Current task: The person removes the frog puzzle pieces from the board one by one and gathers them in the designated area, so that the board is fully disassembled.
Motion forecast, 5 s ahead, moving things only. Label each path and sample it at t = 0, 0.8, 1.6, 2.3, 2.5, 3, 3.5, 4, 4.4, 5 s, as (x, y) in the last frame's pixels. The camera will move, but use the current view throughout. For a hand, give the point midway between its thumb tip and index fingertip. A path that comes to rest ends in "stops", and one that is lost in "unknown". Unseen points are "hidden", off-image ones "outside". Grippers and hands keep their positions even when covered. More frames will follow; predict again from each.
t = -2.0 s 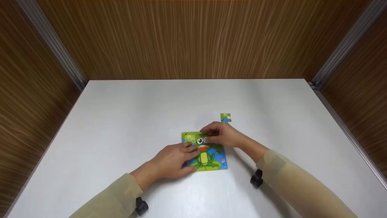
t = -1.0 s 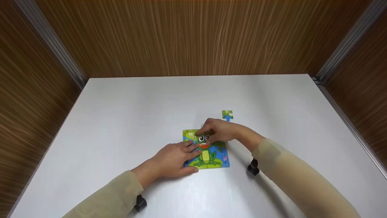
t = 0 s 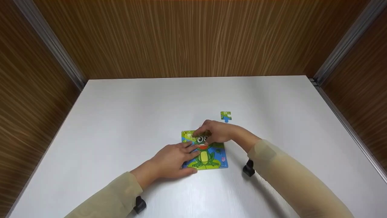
puzzle piece with frog eyes: (202, 137) (202, 138) (203, 137) (202, 137) (202, 137) (201, 138) (200, 138) (208, 128) (226, 118) (242, 111)
right hand: (203, 139) (202, 138) (204, 135) (203, 137) (204, 135) (206, 137) (205, 137) (214, 126) (232, 116) (251, 110)

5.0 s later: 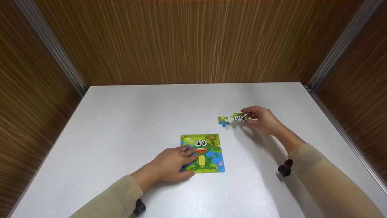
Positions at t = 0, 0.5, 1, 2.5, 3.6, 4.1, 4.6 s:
right hand: (247, 116) (249, 117) (247, 119) (246, 118) (234, 121) (220, 131) (212, 141)

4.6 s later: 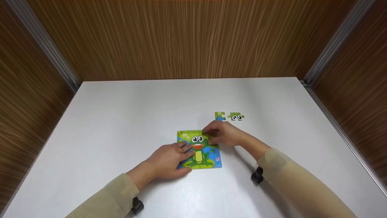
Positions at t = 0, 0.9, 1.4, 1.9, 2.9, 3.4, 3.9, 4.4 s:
left hand: (197, 158) (204, 155) stops

